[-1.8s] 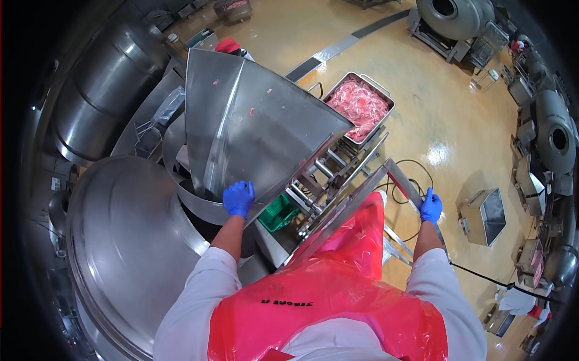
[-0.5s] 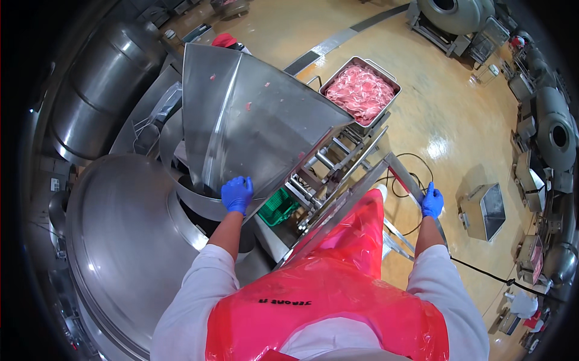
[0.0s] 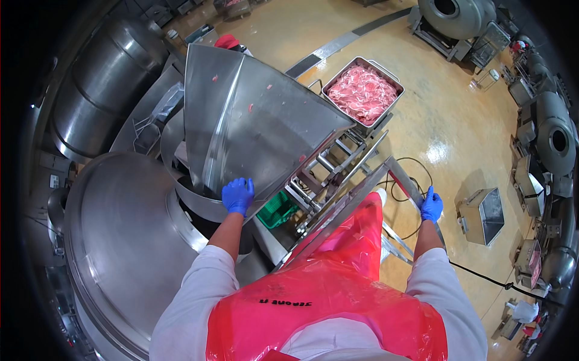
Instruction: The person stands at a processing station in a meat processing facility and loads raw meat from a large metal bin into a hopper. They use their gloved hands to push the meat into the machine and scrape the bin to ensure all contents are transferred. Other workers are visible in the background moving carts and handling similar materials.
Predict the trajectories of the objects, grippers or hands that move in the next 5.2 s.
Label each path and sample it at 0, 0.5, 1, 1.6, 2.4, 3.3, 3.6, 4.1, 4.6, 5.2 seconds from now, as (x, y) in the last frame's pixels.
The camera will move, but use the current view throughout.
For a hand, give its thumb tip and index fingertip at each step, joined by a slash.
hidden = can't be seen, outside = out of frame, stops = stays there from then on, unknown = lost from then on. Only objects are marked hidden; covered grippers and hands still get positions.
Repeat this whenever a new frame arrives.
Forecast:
left hand: (250, 179)/(244, 185) (249, 178)/(244, 184) (248, 179)/(243, 184) (250, 181)/(245, 185) (248, 181)/(243, 186) (254, 185)/(245, 185) (253, 190)/(240, 188) (258, 200)/(250, 200) (261, 200)/(255, 203) (263, 201)/(257, 203)
right hand: (429, 187)/(426, 197) (427, 185)/(426, 194) (425, 186)/(424, 194) (426, 186)/(425, 196) (422, 187)/(422, 195) (411, 185)/(409, 191) (405, 185)/(404, 191) (408, 192)/(408, 199) (410, 198)/(410, 205) (410, 200)/(409, 206)

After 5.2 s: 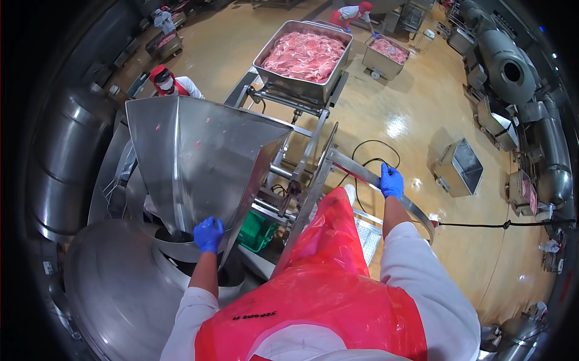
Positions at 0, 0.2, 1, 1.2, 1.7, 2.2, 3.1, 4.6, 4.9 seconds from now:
left hand: (218, 220)/(213, 224) (218, 220)/(212, 224) (224, 221)/(219, 225) (225, 222)/(220, 226) (229, 222)/(223, 226) (228, 220)/(223, 223) (231, 216)/(226, 220) (251, 206)/(245, 211) (250, 208)/(245, 212)
right hand: (382, 164)/(385, 173) (381, 165)/(384, 174) (383, 165)/(384, 174) (382, 166)/(384, 175) (385, 166)/(387, 176) (384, 162)/(386, 173) (386, 161)/(387, 171) (402, 152)/(399, 161) (386, 113)/(381, 115)

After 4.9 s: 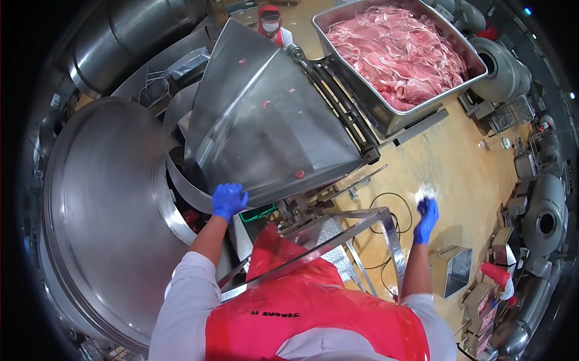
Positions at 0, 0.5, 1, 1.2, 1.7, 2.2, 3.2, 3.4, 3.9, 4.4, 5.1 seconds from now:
pile of sliced raw meat: (398, 56) (398, 56) (398, 56) (398, 56) (398, 56) (398, 56) (414, 62) (414, 54) (401, 37) (398, 26) (419, 55)
left hand: (246, 193)/(239, 193) (249, 199)/(242, 197) (215, 157)/(212, 151) (180, 144)/(171, 141) (168, 159)/(167, 161) (170, 156)/(170, 161) (168, 139)/(166, 148) (172, 127)/(170, 136) (168, 110)/(166, 118) (172, 110)/(167, 118) (167, 113)/(164, 121)
right hand: (430, 200)/(424, 198) (370, 107)/(377, 102) (367, 105)/(370, 101) (366, 107)/(368, 101) (360, 113)/(363, 102) (375, 72)/(377, 71) (461, 5)/(471, 12) outside outside (305, 52)/(316, 56) (424, 20)/(438, 32)

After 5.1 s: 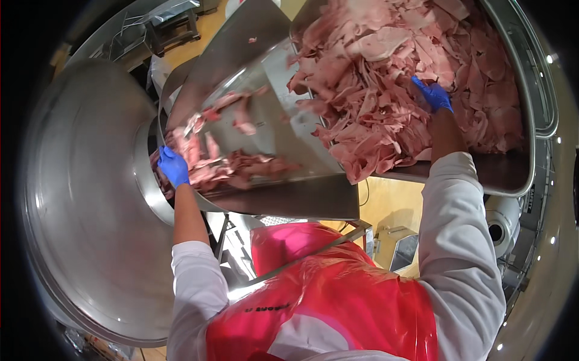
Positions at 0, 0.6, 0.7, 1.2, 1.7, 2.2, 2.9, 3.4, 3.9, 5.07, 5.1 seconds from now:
pile of sliced raw meat: (398, 86) (398, 72) (404, 74) (402, 82) (395, 85) (401, 74) (398, 66) (362, 70) (373, 73) (449, 28) (449, 28)
left hand: (165, 148)/(161, 147) (170, 143)/(164, 142) (171, 144)/(164, 144) (170, 145)/(162, 144) (181, 140)/(172, 140) (180, 145)/(170, 142) (176, 148)/(167, 146) (176, 146)/(167, 144) (169, 159)/(163, 154) (167, 151)/(159, 148) (168, 150)/(159, 147)
right hand: (409, 80)/(421, 85) (400, 94)/(412, 99) (399, 99)/(407, 108) (407, 111)/(409, 112) (342, 120)/(361, 126) (366, 22)/(380, 19) (460, 4)/(463, 8) (289, 109)/(291, 95) outside (279, 20)/(284, 8) outside

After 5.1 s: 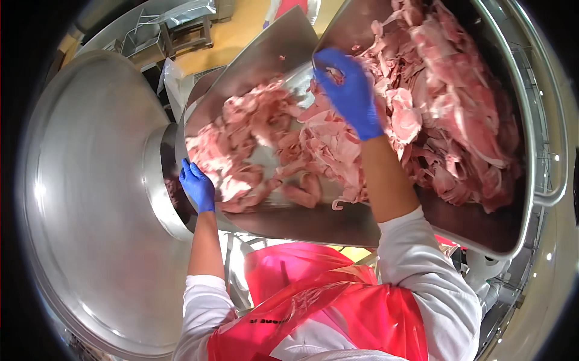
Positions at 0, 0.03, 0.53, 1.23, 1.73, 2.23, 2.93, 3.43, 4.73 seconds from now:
pile of sliced raw meat: (421, 117) (421, 117) (380, 127) (368, 124) (357, 126) (382, 132) (348, 130) (378, 110) (419, 114)
left hand: (193, 163)/(184, 158) (194, 163)/(184, 158) (198, 159)/(188, 155) (194, 161)/(185, 156) (191, 169)/(183, 162) (181, 181)/(174, 174) (207, 199)/(198, 189) (198, 198)/(189, 191) (225, 170)/(216, 161)
right hand: (306, 79)/(311, 66) (332, 65)/(337, 54) (460, 69)/(467, 63) (322, 128)/(326, 112) (458, 116)/(458, 108) (460, 149)/(458, 148) (383, 174)/(381, 178) (446, 70)/(441, 70) (460, 84)/(464, 77)

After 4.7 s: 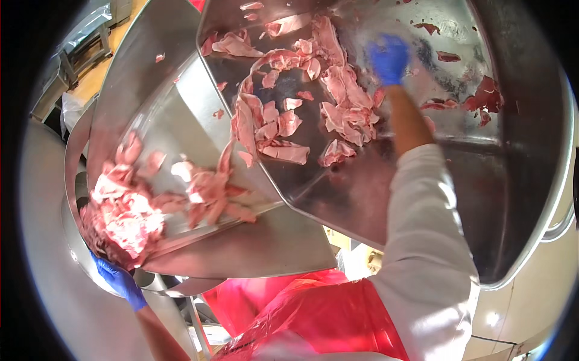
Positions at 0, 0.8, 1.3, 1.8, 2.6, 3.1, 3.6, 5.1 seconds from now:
pile of sliced raw meat: (312, 99) (294, 110) (295, 96) (295, 96) (266, 98) (275, 111) (305, 127) (261, 112)
left hand: (100, 261)/(92, 251) (96, 272)/(91, 265) (102, 268)/(93, 261) (103, 277)/(96, 270) (102, 277)/(95, 271) (103, 291)/(98, 287) (104, 279)/(97, 273) (102, 274)/(95, 264)
right hand: (374, 45)/(381, 35) (361, 104)/(375, 103) (444, 38)/(454, 48) outside (278, 2)/outside (298, 30)/(308, 19) (341, 106)/(340, 99) (282, 100)/(283, 86)

